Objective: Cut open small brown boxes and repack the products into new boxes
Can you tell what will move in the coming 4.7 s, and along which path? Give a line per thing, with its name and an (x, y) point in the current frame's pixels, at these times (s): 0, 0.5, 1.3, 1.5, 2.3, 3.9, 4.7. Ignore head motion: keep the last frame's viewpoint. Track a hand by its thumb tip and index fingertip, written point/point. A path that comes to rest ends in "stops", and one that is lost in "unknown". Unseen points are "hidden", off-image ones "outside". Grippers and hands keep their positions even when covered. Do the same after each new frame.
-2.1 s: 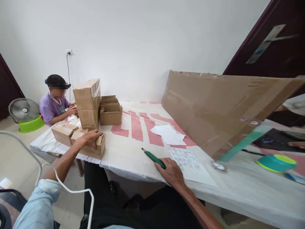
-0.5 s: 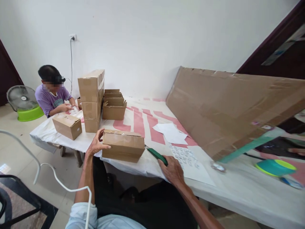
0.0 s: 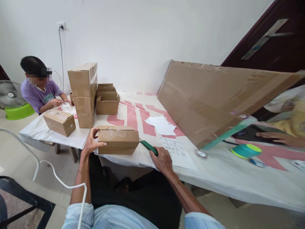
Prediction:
green utility knife: (150, 148) (149, 148) (150, 148) (150, 148) (155, 151) (155, 151) hidden
left hand: (107, 144)/(99, 130) (107, 146)/(102, 130) (107, 146)/(103, 129) (107, 147)/(103, 129) (114, 152)/(107, 129) (111, 150)/(107, 128) (107, 147)/(102, 125)
right hand: (151, 151)/(151, 149) (151, 151)/(152, 149) (151, 151)/(152, 148) (151, 151)/(152, 148) (152, 152)/(153, 149) (151, 151)/(153, 150) (119, 129)/(120, 129)

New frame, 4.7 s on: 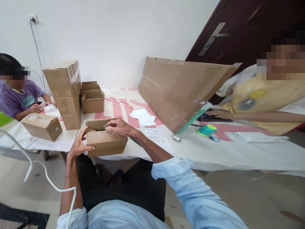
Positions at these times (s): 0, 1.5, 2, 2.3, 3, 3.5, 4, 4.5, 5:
crumpled wad of clear tape: (176, 137) (176, 137) (176, 137) (176, 137) (177, 131) (180, 129) (131, 144) (124, 146) (123, 144)
left hand: (96, 147)/(89, 126) (92, 132)/(91, 127) (102, 137)/(94, 128) unknown
right hand: (106, 128)/(106, 128) (123, 126)/(122, 129) (182, 127)/(182, 127) (184, 130)/(187, 130) (178, 131)/(184, 131) (180, 127)/(190, 129) (133, 147)/(141, 139) (130, 140)/(130, 139) (129, 133)/(132, 136)

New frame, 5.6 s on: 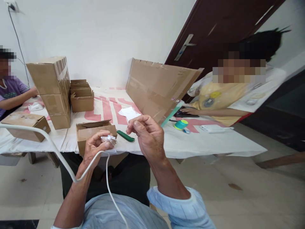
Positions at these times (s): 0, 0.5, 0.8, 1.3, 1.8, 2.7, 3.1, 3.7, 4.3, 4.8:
crumpled wad of clear tape: (109, 139) (111, 139) (114, 137) (111, 139) (114, 142) (103, 132) (105, 132) (104, 137) (103, 135) (102, 135)
left hand: (110, 144)/(109, 134) (110, 143)/(110, 135) (110, 140)/(111, 135) (116, 146)/(110, 137) (118, 148)/(114, 144) (103, 136)/(102, 129) (110, 142)/(103, 130) (110, 141)/(104, 134) (110, 144)/(104, 131) (109, 139)/(102, 133)
right hand: (134, 121)/(134, 124) (123, 131)/(128, 131) (120, 136)/(125, 135) (117, 139)/(118, 142) (119, 136)/(121, 139) (117, 134)/(116, 134) (113, 134)/(111, 136) (113, 138)/(111, 142) (115, 134)/(114, 137) (111, 139)/(107, 143)

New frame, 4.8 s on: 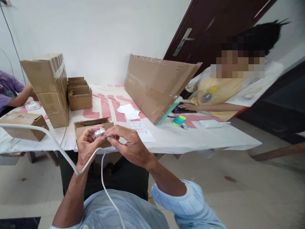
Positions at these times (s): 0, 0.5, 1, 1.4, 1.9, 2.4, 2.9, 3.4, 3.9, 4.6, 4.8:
crumpled wad of clear tape: (100, 133) (97, 133) (97, 142) (96, 142) (98, 143) (99, 150) (100, 150) (100, 149) (102, 149) (108, 140) (107, 140)
left hand: (107, 137)/(100, 131) (104, 135)/(97, 130) (109, 140)/(105, 134) (108, 137)/(108, 139) (111, 139)/(110, 144) (109, 144)/(111, 146) (111, 143)/(112, 145) (113, 147)/(109, 138) (114, 147)/(113, 150) (112, 145)/(111, 136) (110, 142)/(111, 136)
right hand: (109, 137)/(105, 141) (113, 135)/(110, 137) (114, 134)/(112, 135) (110, 137)/(108, 138) (111, 136)/(109, 139) (115, 148)/(112, 154) (117, 146)/(114, 148) (118, 144)/(120, 147) (118, 142)/(120, 143) (125, 136)/(128, 135) (123, 139)/(126, 138)

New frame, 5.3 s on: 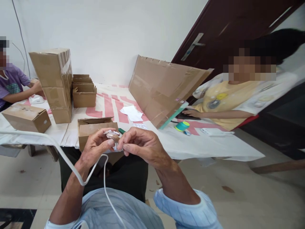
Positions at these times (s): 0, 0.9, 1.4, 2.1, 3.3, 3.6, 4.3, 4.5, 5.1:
crumpled wad of clear tape: (113, 138) (112, 140) (113, 143) (111, 137) (106, 131) (105, 132) (104, 132) (104, 133) (105, 139)
left hand: (115, 141)/(117, 132) (120, 147)/(117, 140) (119, 152)/(116, 141) (114, 146)/(110, 129) (110, 137)/(106, 126) (110, 136)/(105, 127) (109, 137)/(105, 129) (111, 139)/(106, 132) (108, 143)/(108, 139)
right hand: (121, 146)/(123, 147) (122, 143)/(124, 144) (122, 140)/(125, 141) (113, 131)/(114, 134) (110, 130)/(109, 133) (109, 131)/(107, 134) (109, 134)/(107, 136) (109, 134)/(105, 137) (105, 138)/(108, 138)

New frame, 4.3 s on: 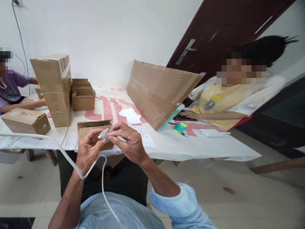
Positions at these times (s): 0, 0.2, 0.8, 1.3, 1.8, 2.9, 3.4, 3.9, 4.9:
crumpled wad of clear tape: (104, 135) (104, 136) (105, 142) (107, 141) (110, 140) (110, 136) (109, 135) (104, 131) (104, 131)
left hand: (109, 139)/(105, 132) (111, 142)/(106, 134) (108, 145)/(108, 142) (103, 143)/(111, 139) (113, 145)/(111, 136) (113, 141)/(113, 134) (111, 139)/(111, 130) (108, 131)/(109, 127) (111, 127)/(111, 131)
right hand: (109, 136)/(107, 139) (109, 137)/(106, 140) (106, 141)/(108, 141) (106, 137)/(109, 135) (110, 130)/(109, 137) (111, 135)/(109, 139) (112, 132)/(107, 134) (109, 128)/(102, 131) (107, 132)/(101, 131)

